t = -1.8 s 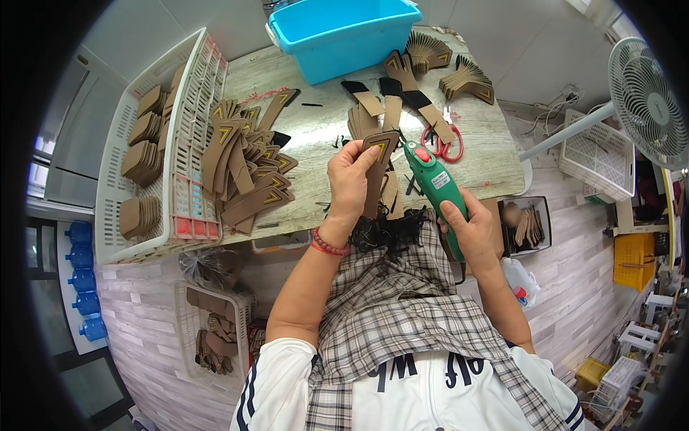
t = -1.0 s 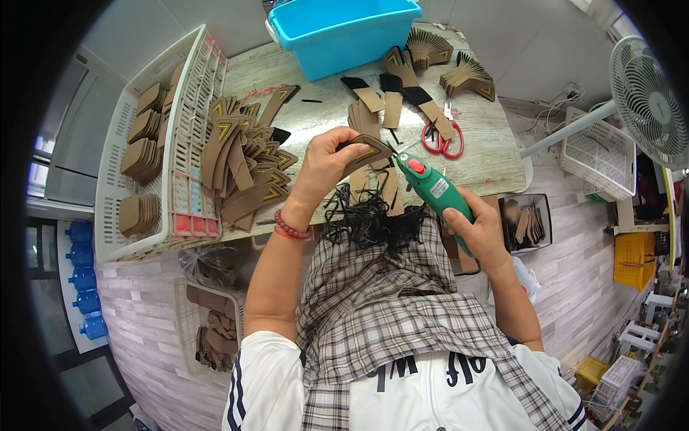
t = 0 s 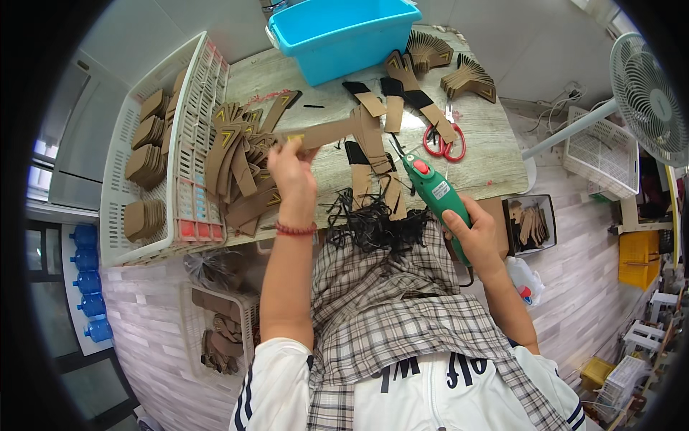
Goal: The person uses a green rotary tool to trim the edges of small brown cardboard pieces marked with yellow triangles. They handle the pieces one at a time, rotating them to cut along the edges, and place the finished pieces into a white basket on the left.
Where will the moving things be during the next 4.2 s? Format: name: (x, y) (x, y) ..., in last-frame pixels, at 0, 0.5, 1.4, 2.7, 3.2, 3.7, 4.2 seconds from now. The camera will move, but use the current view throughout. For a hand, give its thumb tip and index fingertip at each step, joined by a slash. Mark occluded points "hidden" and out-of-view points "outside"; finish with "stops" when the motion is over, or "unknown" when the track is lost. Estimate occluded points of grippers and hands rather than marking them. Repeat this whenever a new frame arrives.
green rotary cutting tool: (439, 193) (427, 206) (422, 203) (434, 199) (425, 196) (431, 192) (437, 187)
brown piece with yellow chevron: (318, 135) (348, 150) (349, 152) (227, 149) stops
brown piece with yellow chevron: hidden hidden hidden (348, 180) (374, 156) (391, 163) (398, 185)
left hand: (302, 137)/(297, 131) (360, 168)/(359, 161) (372, 172)/(370, 166) (340, 166)/(344, 166) (361, 147)/(358, 144) (378, 154)/(379, 152) (387, 169)/(389, 164)
right hand: (444, 213)/(444, 199) (432, 227)/(435, 211) (428, 223)/(431, 207) (438, 218)/(438, 207) (430, 218)/(430, 204) (434, 211)/(435, 197) (441, 208)/(441, 194)

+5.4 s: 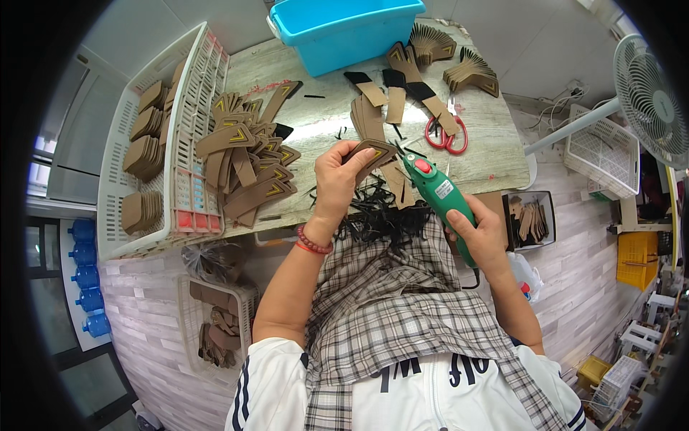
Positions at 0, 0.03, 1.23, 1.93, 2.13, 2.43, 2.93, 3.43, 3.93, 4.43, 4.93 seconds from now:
green rotary cutting tool: (442, 193) (442, 193) (449, 185) (429, 206) (429, 204) (430, 203) (429, 196) (427, 205) (427, 203) (434, 195) (447, 196)
brown piece with yellow chevron: (366, 158) (366, 159) (341, 135) (347, 140) (349, 137) (354, 139) (363, 140) (347, 136) (354, 139) (333, 142) (250, 123)
left hand: (370, 151)/(372, 150) (370, 151)/(372, 150) (328, 123)/(328, 119) (370, 160)/(363, 152) (374, 161)/(366, 153) (377, 164)/(369, 156) (385, 169)/(377, 162) (370, 161)/(360, 152) (376, 166)/(369, 157) (353, 163)/(342, 155) (368, 110)/(355, 103)
right hand: (448, 214)/(447, 198) (448, 214)/(447, 198) (454, 205)/(451, 192) (435, 225)/(436, 211) (435, 225)/(436, 211) (436, 223)/(437, 210) (435, 218)/(436, 205) (433, 225)/(434, 212) (434, 223)/(435, 210) (438, 214)/(438, 201) (450, 216)/(450, 204)

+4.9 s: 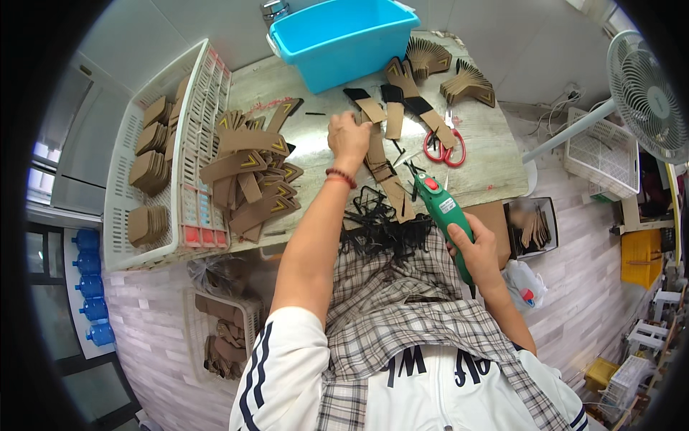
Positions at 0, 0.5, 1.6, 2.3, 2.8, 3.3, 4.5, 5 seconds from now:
green rotary cutting tool: (446, 209) hidden (436, 198) (444, 199) (445, 201) (445, 208) (453, 203) (444, 201)
brown piece with yellow chevron: hidden (391, 124) (398, 170) (395, 190) (381, 184) (372, 174) (231, 130) hidden
stack of brown pieces: (371, 142) (376, 143) (356, 159) stops
left hand: (368, 126)/(355, 119) (380, 137)/(383, 130) (386, 160)/(380, 159) (386, 170)/(383, 165) (379, 163)/(378, 158) (373, 162)/(375, 161) (247, 122)/(238, 111) (367, 141)/(363, 138)

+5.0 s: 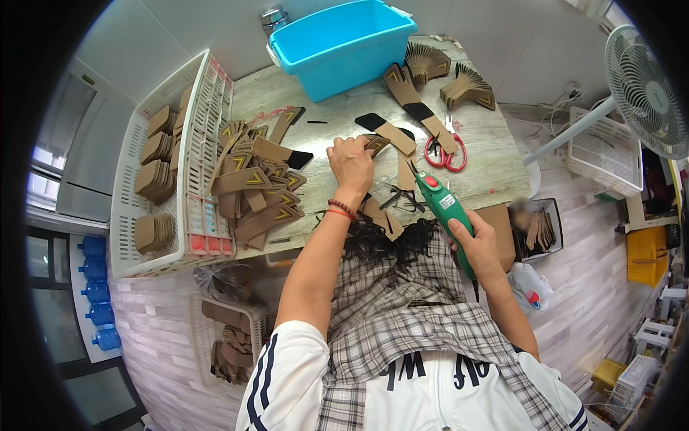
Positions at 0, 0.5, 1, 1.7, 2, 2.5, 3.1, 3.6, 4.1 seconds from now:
brown piece with yellow chevron: (366, 149) (390, 161) (405, 173) (388, 189) (382, 185) (373, 177) (378, 189) (355, 153) (362, 155)
left hand: (369, 148)/(365, 145) (372, 143)/(370, 143) (393, 160)/(391, 160) (383, 167)/(385, 162) (380, 165)/(384, 162) (373, 163)/(375, 163) (387, 179)/(386, 181) (340, 173)/(345, 168) (381, 174)/(378, 167)
right hand: (450, 222)/(450, 215) (440, 215)/(440, 207) (444, 213)/(444, 202) (450, 217)/(449, 204) (452, 219)/(451, 206) (454, 230)/(454, 212) (449, 228)/(448, 211) (454, 222)/(452, 211) (441, 236)/(443, 222)

